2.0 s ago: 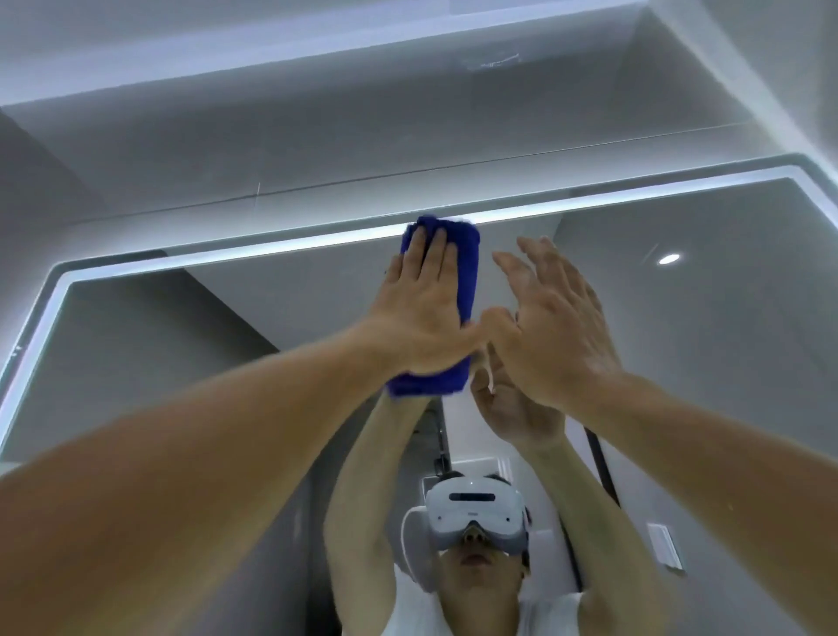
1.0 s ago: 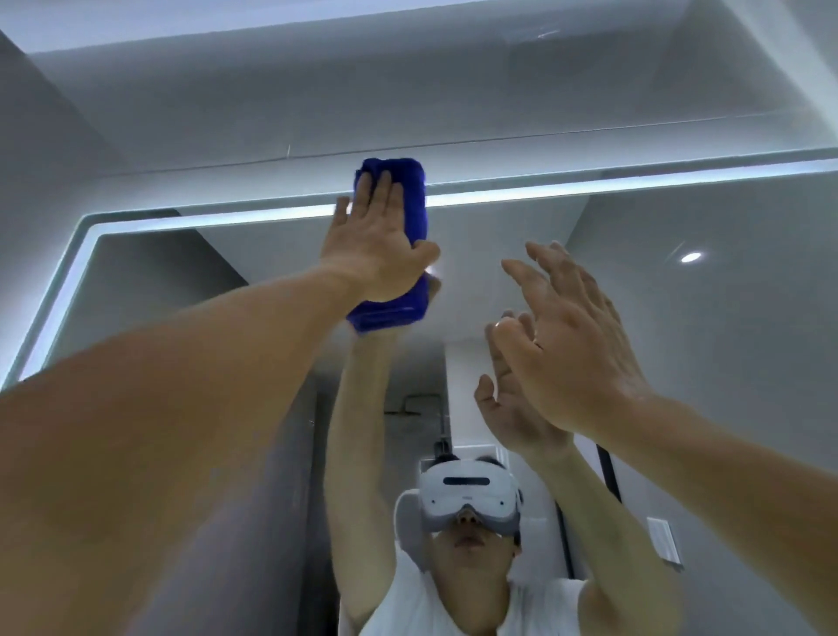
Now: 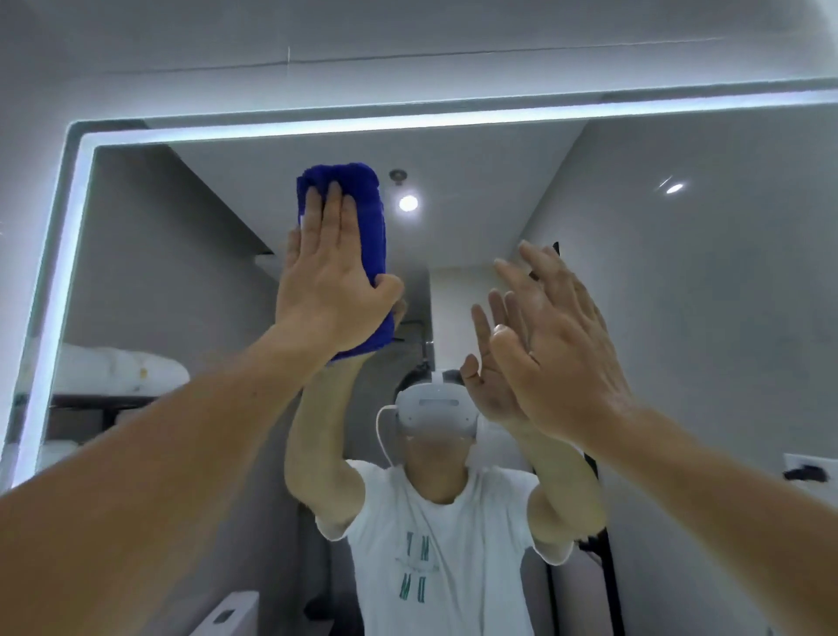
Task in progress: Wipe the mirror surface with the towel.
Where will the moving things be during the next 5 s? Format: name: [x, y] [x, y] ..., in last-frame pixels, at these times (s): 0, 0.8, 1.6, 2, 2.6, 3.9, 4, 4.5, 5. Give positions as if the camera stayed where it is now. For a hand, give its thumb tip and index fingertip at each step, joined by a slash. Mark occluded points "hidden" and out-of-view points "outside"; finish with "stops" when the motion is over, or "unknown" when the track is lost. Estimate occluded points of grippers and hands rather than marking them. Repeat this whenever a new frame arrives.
blue folded towel: [344, 257] [334, 377] [342, 522] outside outside [312, 357] [307, 338] [337, 380] [338, 306]
left hand: [386, 279]/[348, 199] [377, 408]/[342, 319] [392, 556]/[352, 462] outside outside [310, 404]/[317, 309] [316, 377]/[302, 282] [338, 426]/[357, 334] [378, 330]/[348, 242]
right hand: [502, 327]/[498, 258] [455, 435]/[472, 344] [530, 634]/[539, 526] outside/[564, 594] outside/[502, 590] [368, 543]/[394, 440] [383, 504]/[406, 409] [401, 415]/[415, 337] [387, 275]/[404, 204]

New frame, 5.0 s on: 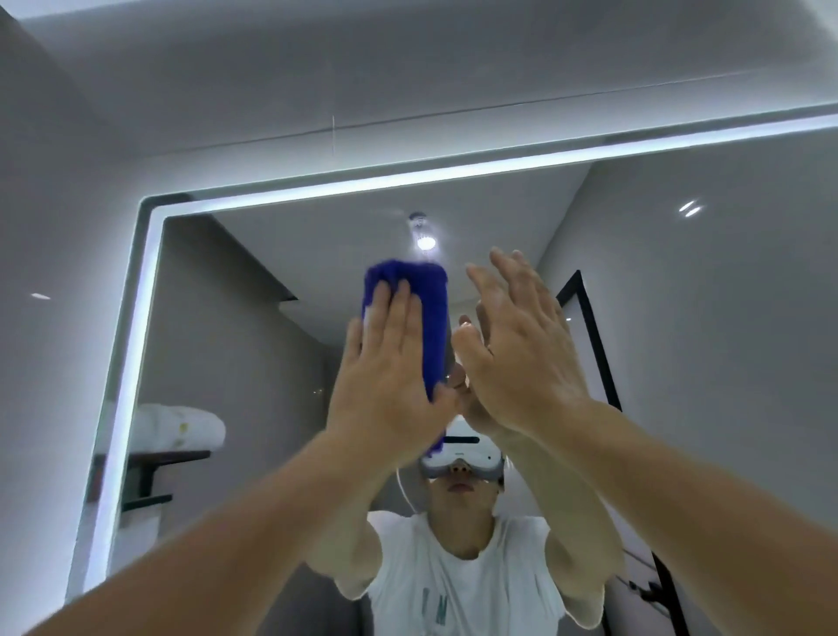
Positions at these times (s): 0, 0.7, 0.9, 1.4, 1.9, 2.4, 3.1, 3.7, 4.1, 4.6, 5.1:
blue folded towel: [406, 354] [406, 242] [438, 320] [384, 201] [360, 319] [307, 233] [338, 224] [360, 268] [414, 294] [344, 311] [357, 629]
left hand: [447, 376]/[412, 291] [443, 256]/[411, 180] [464, 359]/[456, 267] [420, 205]/[379, 144] [391, 343]/[365, 256] [346, 243]/[303, 178] [380, 233]/[345, 168] [378, 292]/[376, 210] [438, 330]/[459, 248] [357, 348]/[363, 268] outside/[410, 615]
right hand: [462, 322]/[469, 252] [481, 242]/[478, 177] [465, 248]/[464, 181] [470, 258]/[464, 197] [430, 274]/[429, 209] [414, 274]/[414, 207] [463, 298]/[451, 228] [485, 297]/[472, 225] [498, 311]/[491, 242] [465, 342]/[462, 270] [390, 465]/[400, 389]

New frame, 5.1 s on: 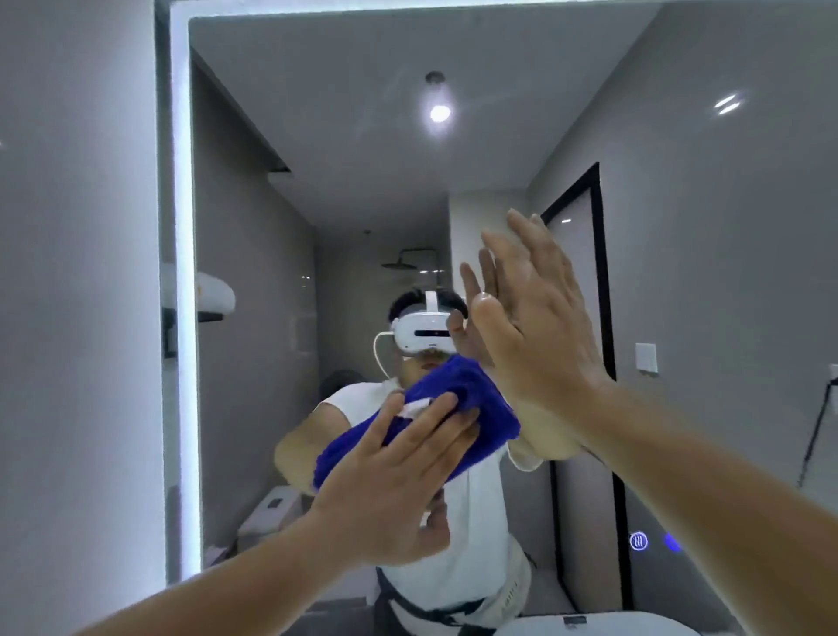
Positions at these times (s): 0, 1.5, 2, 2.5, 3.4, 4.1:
blue folded towel: [419, 433] [359, 490] outside outside outside [255, 629]
left hand: [437, 498]/[466, 424] [393, 524]/[382, 461] outside outside outside outside/[293, 627]
right hand: [481, 293]/[483, 230] [459, 456]/[466, 386] [491, 486]/[494, 403] [467, 511]/[473, 426] [354, 533]/[371, 444] [295, 512]/[317, 427]

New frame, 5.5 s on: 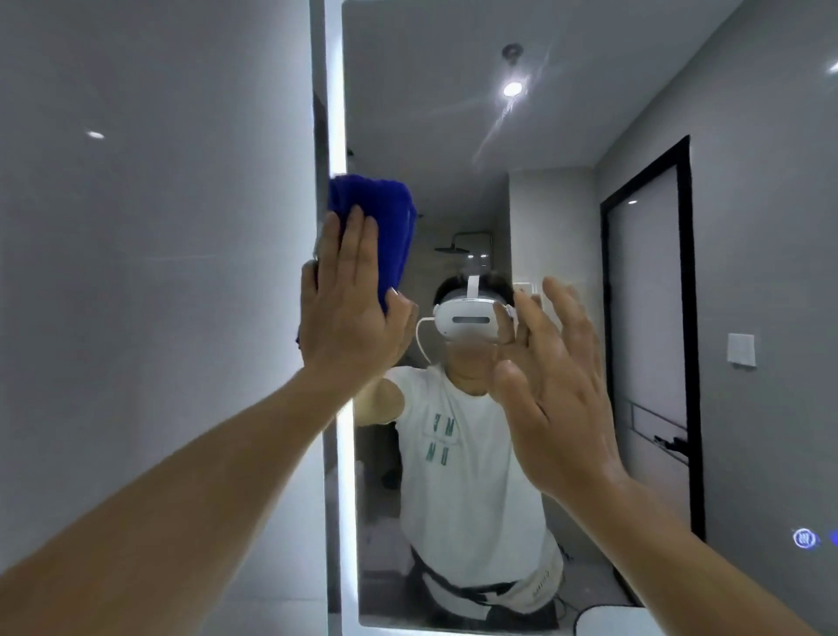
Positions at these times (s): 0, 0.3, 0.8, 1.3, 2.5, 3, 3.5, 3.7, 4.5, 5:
blue folded towel: [364, 260] [385, 342] [385, 191] [438, 291] [521, 54] [546, 77] [462, 108] [522, 8] [336, 140] [359, 32]
left hand: [391, 292]/[367, 223] [404, 380]/[413, 318] [419, 215]/[390, 148] [437, 272]/[463, 239] [353, 133]/[345, 35] unknown
right hand: [508, 362]/[519, 288] [497, 383]/[503, 312] [526, 349]/[529, 277] [434, 312]/[453, 247] [499, 60]/outside [528, 72]/outside [451, 105]/[443, 23] outside [329, 159]/[288, 102] [335, 29]/outside

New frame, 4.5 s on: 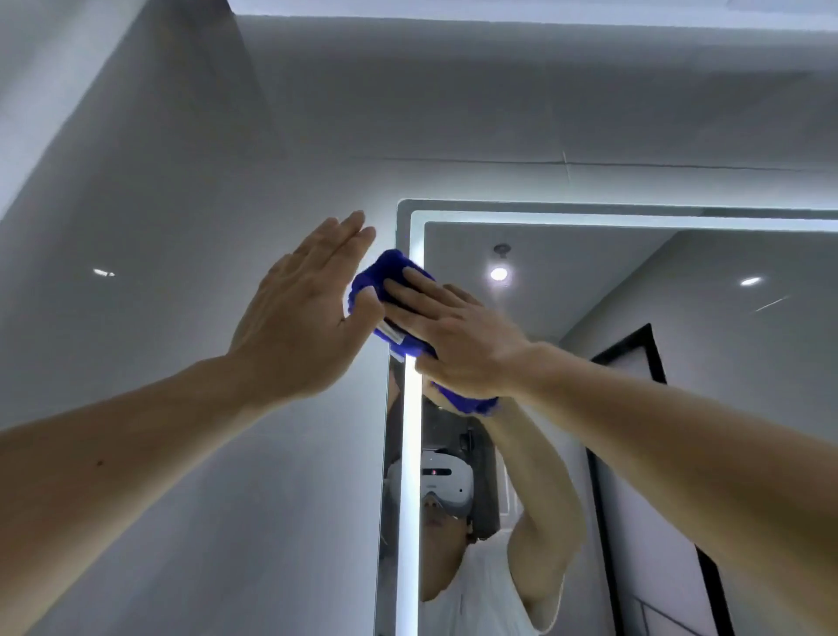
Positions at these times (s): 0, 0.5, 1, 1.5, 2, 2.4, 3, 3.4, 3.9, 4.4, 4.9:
blue folded towel: [419, 330] [439, 245] [425, 584] [440, 433] outside outside outside outside [521, 558] [507, 263] [546, 357]
left hand: [373, 282]/[370, 221] [348, 287]/[347, 224] [351, 410]/[354, 340] [358, 472]/[358, 395] outside/[350, 604] outside/[311, 597] outside/[386, 602] outside/[398, 538] [442, 521]/[425, 434] [447, 374]/[437, 304] [489, 324]/[466, 255]
right hand: [410, 347]/[379, 295] [421, 241]/[416, 195] outside/[375, 592] [420, 479]/[402, 407] outside outside outside outside [522, 612]/[465, 557] [497, 275]/[474, 231] [535, 402]/[505, 341]

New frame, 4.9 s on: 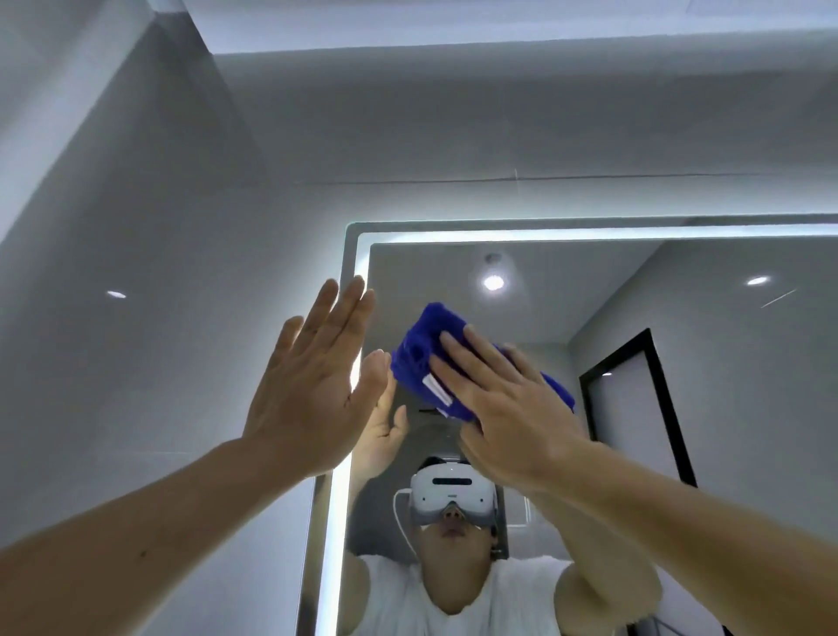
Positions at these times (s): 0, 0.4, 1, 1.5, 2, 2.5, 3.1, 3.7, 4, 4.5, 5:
blue folded towel: [474, 374] [554, 240] [554, 531] [593, 337] outside outside outside outside outside outside [680, 437]
left hand: [380, 348]/[371, 282] [409, 357]/[403, 289] [473, 384]/[461, 317] [491, 449]/[475, 375] [532, 617]/[498, 520] outside/[511, 599] outside outside/[550, 587] outside/[562, 587] outside/[566, 554] [625, 520]/[586, 445]
right hand: [462, 417]/[435, 358] [542, 244]/[538, 199] [567, 607]/[509, 538] [575, 352]/[564, 296] outside outside/[626, 607] outside outside outside outside [676, 473]/[648, 421]

